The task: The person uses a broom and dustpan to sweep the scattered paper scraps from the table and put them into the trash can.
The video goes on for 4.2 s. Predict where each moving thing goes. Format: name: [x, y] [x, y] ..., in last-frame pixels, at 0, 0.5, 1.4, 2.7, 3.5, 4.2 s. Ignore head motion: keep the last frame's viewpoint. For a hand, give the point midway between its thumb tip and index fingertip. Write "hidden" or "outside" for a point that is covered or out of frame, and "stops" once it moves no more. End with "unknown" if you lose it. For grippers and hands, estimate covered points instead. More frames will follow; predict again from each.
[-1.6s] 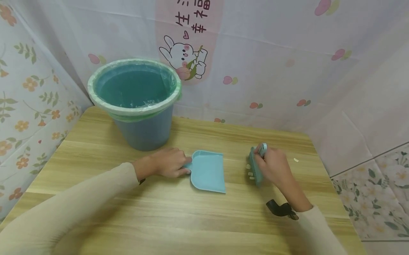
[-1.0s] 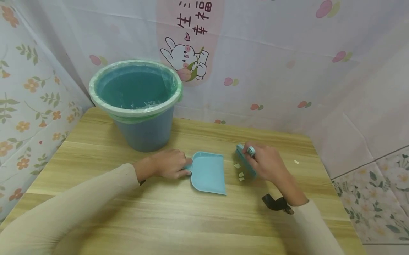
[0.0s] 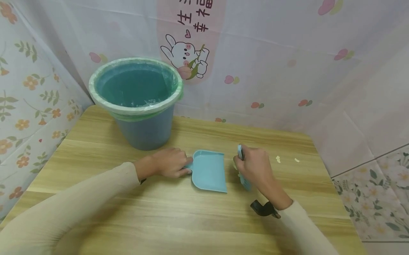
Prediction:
light blue dustpan: [209, 171] [208, 171] [208, 170] [210, 169] [212, 157] [219, 137]
small blue hand broom: [242, 166] [246, 157] [225, 164] [242, 161] [241, 164] [241, 166]
bunch of pale yellow paper scraps: [236, 169] [235, 167] [215, 169] [203, 172] [205, 161] [209, 141]
left hand: [190, 169] [190, 169] [190, 168] [191, 167] [191, 156] [189, 134]
right hand: [246, 159] [251, 151] [225, 156] [249, 151] [247, 155] [245, 154]

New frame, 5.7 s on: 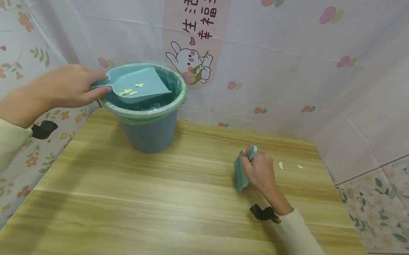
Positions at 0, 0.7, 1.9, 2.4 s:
light blue dustpan: [136, 83] [139, 80] [139, 76] [155, 84]
bunch of pale yellow paper scraps: [131, 90] [142, 102] hidden hidden
left hand: [106, 88] [111, 80] [104, 84] [116, 94]

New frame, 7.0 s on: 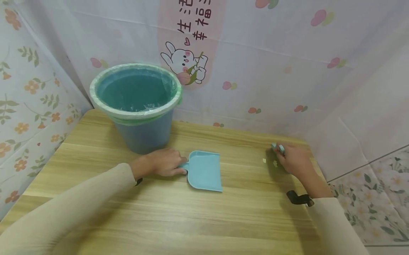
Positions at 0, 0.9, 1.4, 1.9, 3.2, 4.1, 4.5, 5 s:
light blue dustpan: [204, 171] [204, 171] [204, 171] [204, 170] [205, 169] [216, 153] [212, 132] [181, 99]
small blue hand broom: [278, 151] [247, 162] [245, 173] [230, 169] [237, 163] [240, 169] stops
bunch of pale yellow paper scraps: [271, 162] [241, 176] [237, 174] [225, 172] [203, 170] [213, 153] [210, 133] [179, 103]
left hand: [185, 170] [185, 170] [185, 170] [184, 170] [187, 167] [192, 149] [183, 129] [147, 105]
right hand: [280, 153] [249, 166] [245, 167] [229, 161] [242, 152] [242, 156] stops

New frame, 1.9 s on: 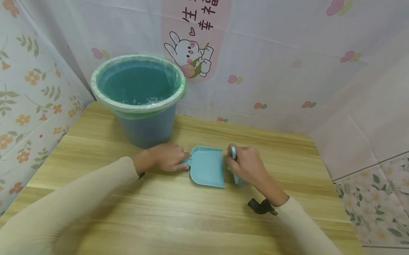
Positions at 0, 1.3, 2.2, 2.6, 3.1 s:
light blue dustpan: [207, 166] [208, 166] [220, 150] [217, 128] [185, 94]
small blue hand broom: [235, 166] [241, 160] [244, 166] stops
bunch of pale yellow paper scraps: [229, 169] [206, 166] [218, 150] [215, 130] [184, 98]
left hand: [187, 166] [190, 163] [195, 145] [187, 125] [149, 100]
right hand: [233, 158] [247, 150] [247, 153] stops

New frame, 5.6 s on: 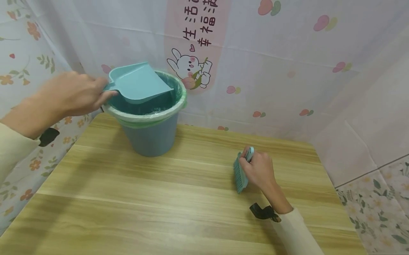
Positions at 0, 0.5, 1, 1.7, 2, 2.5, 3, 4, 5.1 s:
light blue dustpan: [139, 83] [155, 90] [186, 109] [211, 150] [213, 162] [208, 164] [208, 170] stops
small blue hand broom: [242, 170] [241, 170] [242, 170] [242, 170] [242, 171] [243, 171] [243, 171] [212, 171] [209, 174]
left hand: [105, 94] [121, 100] [148, 119] [182, 149] [189, 160] [190, 165] [191, 170] stops
right hand: [247, 160] [247, 160] [248, 160] [247, 159] [247, 160] [249, 160] [248, 160] [218, 179] [209, 194]

